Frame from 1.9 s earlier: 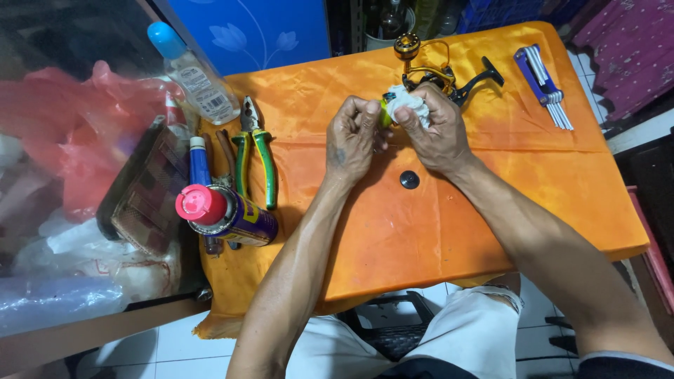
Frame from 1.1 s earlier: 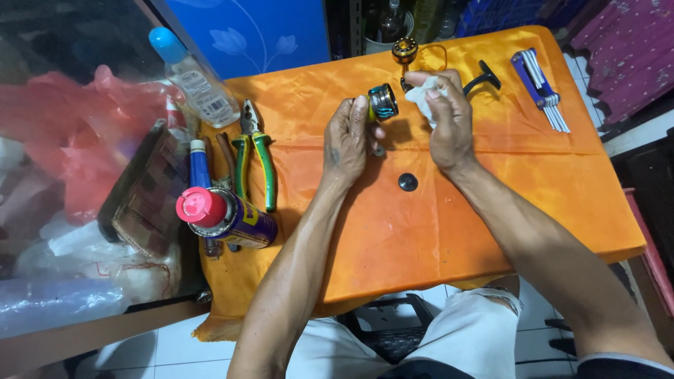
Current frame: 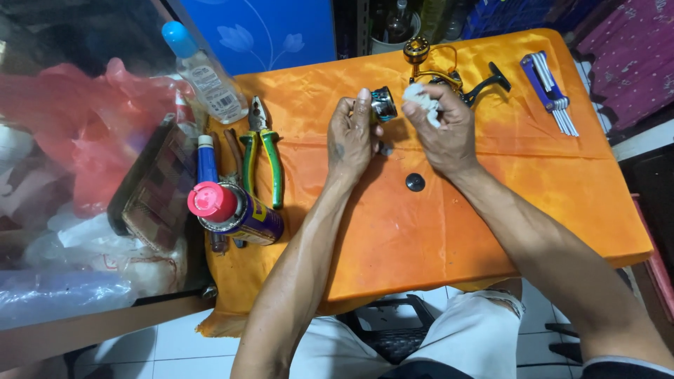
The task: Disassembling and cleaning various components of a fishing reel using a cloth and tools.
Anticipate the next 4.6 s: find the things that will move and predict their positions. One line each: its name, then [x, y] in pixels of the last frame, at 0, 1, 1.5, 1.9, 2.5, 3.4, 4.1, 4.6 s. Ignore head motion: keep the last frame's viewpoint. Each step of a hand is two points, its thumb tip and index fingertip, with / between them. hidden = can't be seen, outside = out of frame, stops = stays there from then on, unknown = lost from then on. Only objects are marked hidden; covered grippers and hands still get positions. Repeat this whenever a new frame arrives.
reel spool with yellow-green line: [381, 105] [382, 105] [377, 105] [377, 107] [380, 111] [381, 111] [369, 116] [389, 130]
crumpled white cloth: [422, 102] [412, 120] [419, 102] [402, 123] [411, 119] [412, 117] [426, 108] [407, 117]
left hand: [366, 93]/[373, 112] [372, 97]/[376, 116] [351, 92]/[377, 121] [352, 96]/[380, 134] [366, 100]/[383, 137] [361, 98]/[386, 136] [347, 103]/[371, 133] [375, 112]/[385, 124]
right hand: [405, 102]/[407, 97] [397, 113]/[400, 91] [407, 105]/[414, 85] [386, 122]/[390, 105] [395, 121]/[397, 92] [394, 116]/[398, 112] [413, 102]/[416, 90] [417, 108]/[383, 89]

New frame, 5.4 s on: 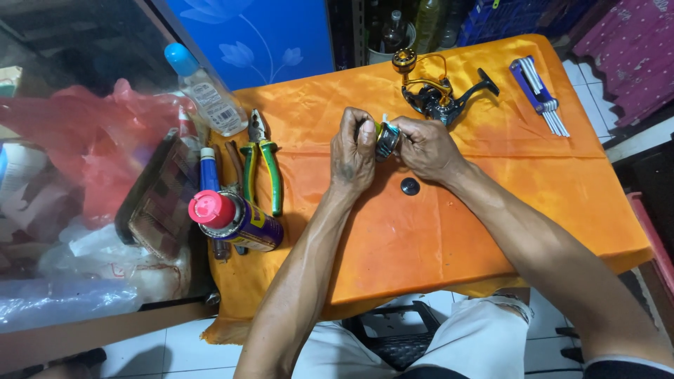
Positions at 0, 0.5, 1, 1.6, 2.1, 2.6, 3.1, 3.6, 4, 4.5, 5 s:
reel spool with yellow-green line: [385, 138] [373, 135] [379, 129] [383, 124] [381, 124] [377, 114] [365, 119] [358, 135] [375, 112] [355, 112] [359, 133]
crumpled white cloth: [386, 121] [377, 124] [384, 117] [403, 125] [407, 128] [413, 104] [409, 124] [394, 134] [419, 115] [418, 115] [382, 134]
left hand: [367, 123]/[372, 125] [354, 114]/[361, 120] [363, 120]/[368, 115] [362, 120]/[376, 104] [366, 127]/[369, 109] [370, 122]/[348, 92] [362, 113]/[330, 94] [397, 141]/[307, 87] [398, 131]/[367, 101] [360, 122]/[353, 90] [325, 117]/[357, 119]
right hand: [387, 133]/[383, 141] [388, 136]/[369, 111] [393, 134]/[376, 110] [383, 143]/[384, 104] [391, 146]/[385, 109] [408, 109]/[396, 90] [399, 116]/[386, 106] [379, 131]/[363, 109] [403, 115]/[392, 96] [405, 106]/[396, 89] [384, 140]/[384, 129]

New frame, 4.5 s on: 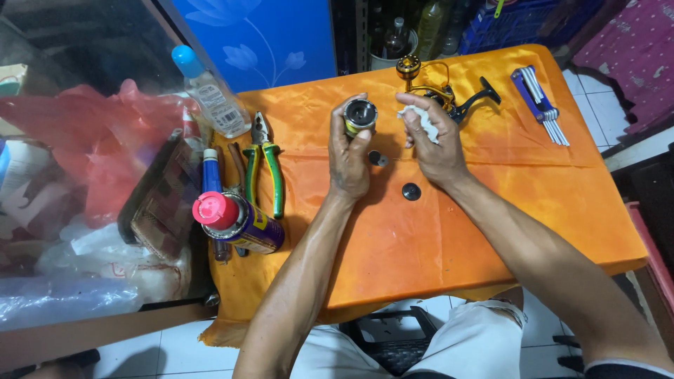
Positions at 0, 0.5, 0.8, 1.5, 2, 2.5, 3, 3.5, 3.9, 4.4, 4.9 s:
reel spool with yellow-green line: [360, 117] [363, 138] [362, 141] [351, 139] [361, 145] [349, 140] [358, 137] [359, 142] [353, 136] stops
crumpled white cloth: [421, 121] [386, 139] [383, 145] [385, 148] [380, 140] [381, 149] [371, 156] [393, 128] [391, 130] [394, 129] [388, 140]
left hand: [364, 126]/[358, 95] [329, 121]/[361, 124] [328, 120]/[359, 125] [311, 122]/[346, 128] [327, 120]/[358, 131] [313, 120]/[347, 128] [323, 117]/[355, 126] [322, 116]/[356, 127] [316, 117]/[351, 121] stops
right hand: [409, 112]/[400, 95] [389, 145]/[389, 134] [384, 157]/[376, 152] [385, 155]/[383, 142] [378, 147]/[377, 135] [372, 149]/[375, 139] [367, 160]/[363, 152] [392, 125]/[390, 117] [392, 131]/[390, 123] [383, 137]/[388, 127] [380, 140]/[375, 129]

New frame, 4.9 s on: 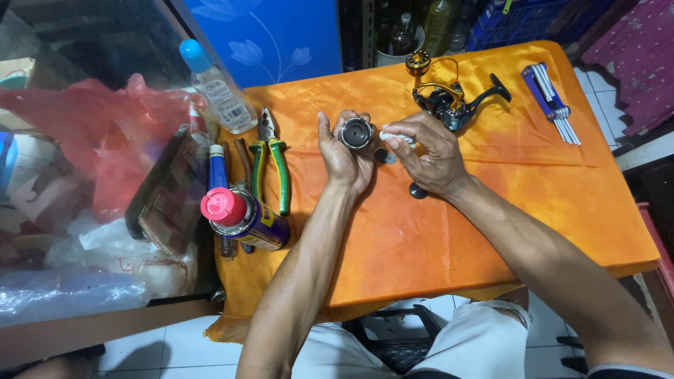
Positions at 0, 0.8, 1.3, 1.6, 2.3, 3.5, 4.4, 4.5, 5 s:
crumpled white cloth: [395, 137] [392, 135] [387, 142] [387, 149] [397, 142] [397, 129] [373, 152] [372, 148] [390, 146]
left hand: [319, 114]/[353, 117] [320, 115]/[357, 119] [321, 111]/[359, 120] [321, 113]/[360, 123] [315, 122]/[356, 125] [327, 132]/[331, 105] [304, 126]/[342, 110] stops
right hand: [387, 137]/[382, 126] [401, 139]/[384, 119] [384, 146]/[381, 133] [383, 150]/[379, 145] [384, 145]/[382, 137] [383, 134]/[377, 115] [378, 159]/[369, 147] [380, 155]/[373, 146] [386, 143]/[378, 137]

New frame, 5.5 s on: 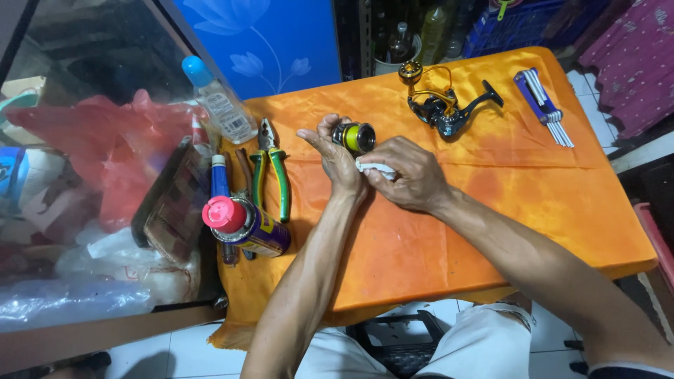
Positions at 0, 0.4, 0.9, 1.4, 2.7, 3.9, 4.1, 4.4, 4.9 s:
reel spool with yellow-green line: [354, 137] [374, 126] [375, 124] [388, 128] [370, 120] [383, 115] [378, 116] [374, 120] [368, 139]
crumpled white cloth: [376, 168] [396, 134] [406, 123] [407, 125] [385, 133] [406, 122] [395, 124] [413, 119] [410, 125]
left hand: [298, 136]/[337, 119] [358, 114]/[388, 110] [359, 114]/[371, 97] [374, 121]/[376, 102] [358, 113]/[353, 110] [379, 118]/[373, 110] [366, 118]/[376, 123] [353, 113]/[381, 131] [355, 118]/[391, 128]
right hand: [366, 168]/[357, 160] [393, 137]/[385, 124] [399, 123]/[394, 108] [406, 127]/[391, 107] [388, 145]/[364, 133] [394, 134]/[386, 125] [395, 135]/[386, 128] [404, 117]/[405, 102] [403, 124]/[400, 106]

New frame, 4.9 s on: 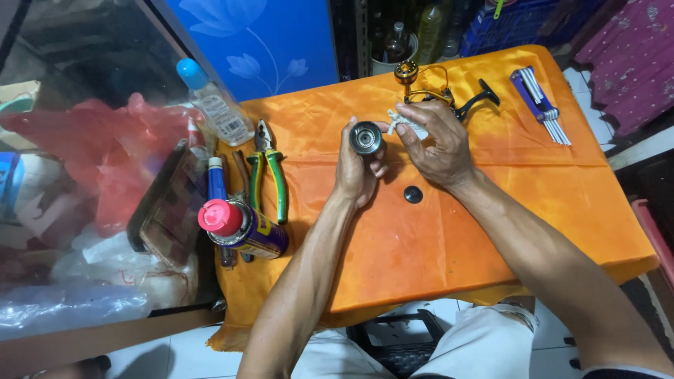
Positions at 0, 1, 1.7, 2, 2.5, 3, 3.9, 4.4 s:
reel spool with yellow-green line: [365, 138] [374, 137] [375, 136] [374, 139] [375, 127] [371, 148] [387, 138] [343, 137]
crumpled white cloth: [406, 124] [406, 141] [402, 149] [400, 148] [397, 141] [402, 139] [410, 136] [405, 120]
left hand: [352, 117]/[388, 127] [355, 119]/[378, 121] [361, 126]/[373, 117] [371, 134]/[373, 115] [368, 128]/[361, 103] [343, 118]/[380, 115] [381, 134]/[383, 115] [327, 119]/[349, 116]
right hand: [400, 122]/[397, 105] [390, 152]/[380, 140] [391, 139]/[385, 141] [383, 144]/[377, 146] [383, 139]/[375, 128] [385, 157]/[368, 147] [401, 148]/[400, 153] [400, 121]/[394, 108]

